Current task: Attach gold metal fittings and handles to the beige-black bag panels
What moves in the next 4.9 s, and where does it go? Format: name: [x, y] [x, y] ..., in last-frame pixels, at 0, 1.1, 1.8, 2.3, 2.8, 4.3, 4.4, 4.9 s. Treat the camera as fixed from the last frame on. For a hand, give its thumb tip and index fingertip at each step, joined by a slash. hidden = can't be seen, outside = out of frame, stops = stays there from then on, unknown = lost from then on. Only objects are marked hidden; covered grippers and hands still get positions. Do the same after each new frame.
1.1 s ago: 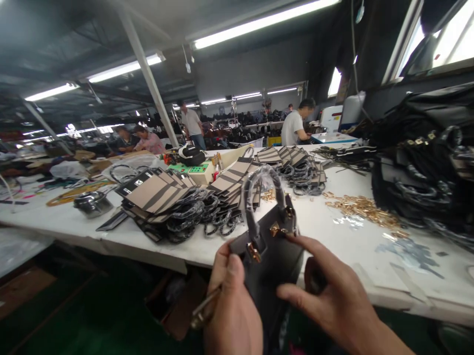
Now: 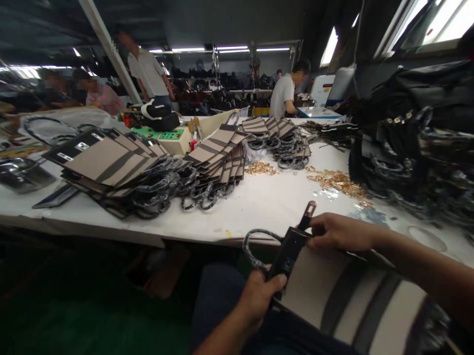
beige-black bag panel with handles: [352, 301] [327, 250] [316, 245] [310, 248] [311, 244] [327, 250] stops
tape-wrapped hand tool: hidden hidden [279, 224] [269, 227] [270, 227] [314, 235] stops
left hand: [289, 275]/[289, 274] [279, 239]/[283, 245] [278, 238]/[282, 244] [276, 241]/[277, 240] [276, 241]/[279, 243] [271, 234]/[276, 219] stops

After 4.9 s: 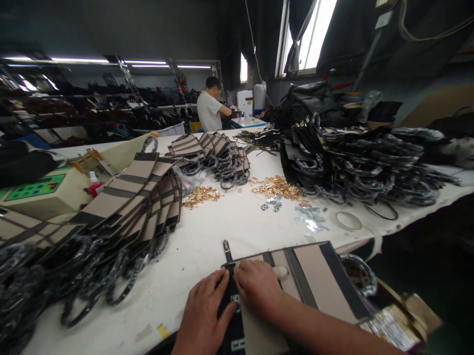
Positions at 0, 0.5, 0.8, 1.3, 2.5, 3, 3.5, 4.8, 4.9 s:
beige-black bag panel with handles: [293, 294] [288, 304] [290, 309] [291, 326] [291, 321] [292, 316] [296, 313] [296, 306] [297, 306]
small silver backing plate: hidden hidden [309, 237] [227, 281] [229, 279] [230, 280] [231, 279] [226, 274] [228, 273]
left hand: [230, 300]/[230, 275] [229, 302]/[230, 276] [228, 310]/[230, 283] [231, 311]/[230, 285] [231, 310]/[230, 284] [229, 294]/[233, 281] [230, 284]/[232, 282] [228, 283]/[226, 277] [228, 283]/[226, 279]
right hand: [237, 278]/[239, 281] [301, 236]/[300, 235] [312, 238]/[311, 239] [233, 282]/[235, 285] [237, 279]/[232, 279] [238, 280]/[234, 282] [239, 278]/[236, 279] stops

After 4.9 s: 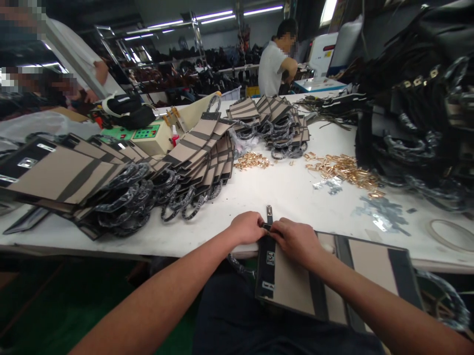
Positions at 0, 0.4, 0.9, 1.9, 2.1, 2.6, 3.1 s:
beige-black bag panel with handles: [333, 278] [330, 276] [326, 273] [319, 274] stops
tape-wrapped hand tool: hidden hidden [291, 221] [270, 218] [266, 218] [271, 221] [279, 216]
right hand: [274, 233]/[273, 234] [275, 232]/[275, 232] [300, 199]/[301, 213] [258, 204]/[268, 224] [257, 205]/[268, 224] [267, 205]/[274, 224] [274, 199]/[283, 217]

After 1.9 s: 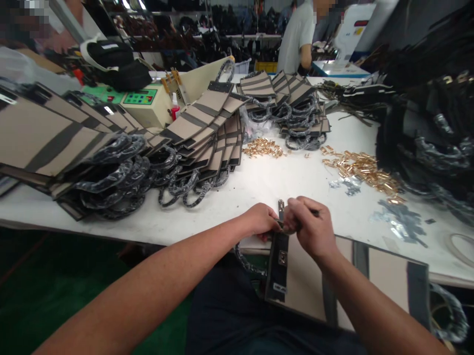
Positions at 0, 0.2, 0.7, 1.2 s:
tape-wrapped hand tool: [300, 219] [297, 220] [302, 224] [314, 219]
right hand: [286, 201]/[294, 225] [288, 202]/[295, 226] [300, 204]/[305, 227] [311, 198]/[318, 220]

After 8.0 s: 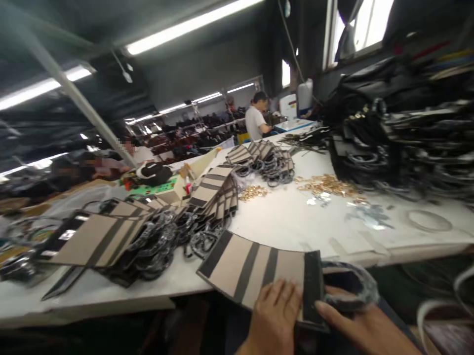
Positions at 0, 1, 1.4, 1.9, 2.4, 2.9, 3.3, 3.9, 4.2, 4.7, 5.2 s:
beige-black bag panel with handles: [259, 276] [256, 340] [270, 327] [271, 316] [273, 310] [270, 306] [271, 306] [266, 304] [263, 295] [263, 290] [264, 301]
left hand: [299, 314]/[301, 289] [275, 264]/[289, 308] [298, 262]/[300, 276] [292, 250]/[288, 239] [285, 251]/[281, 240] [289, 274]/[286, 254] [298, 278]/[285, 254] [295, 280]/[285, 252] [290, 276]/[284, 250] [289, 274]/[285, 250] [294, 281]/[285, 252]
right hand: [324, 309]/[316, 294] outside [337, 317]/[330, 322] [326, 299]/[321, 302] unknown

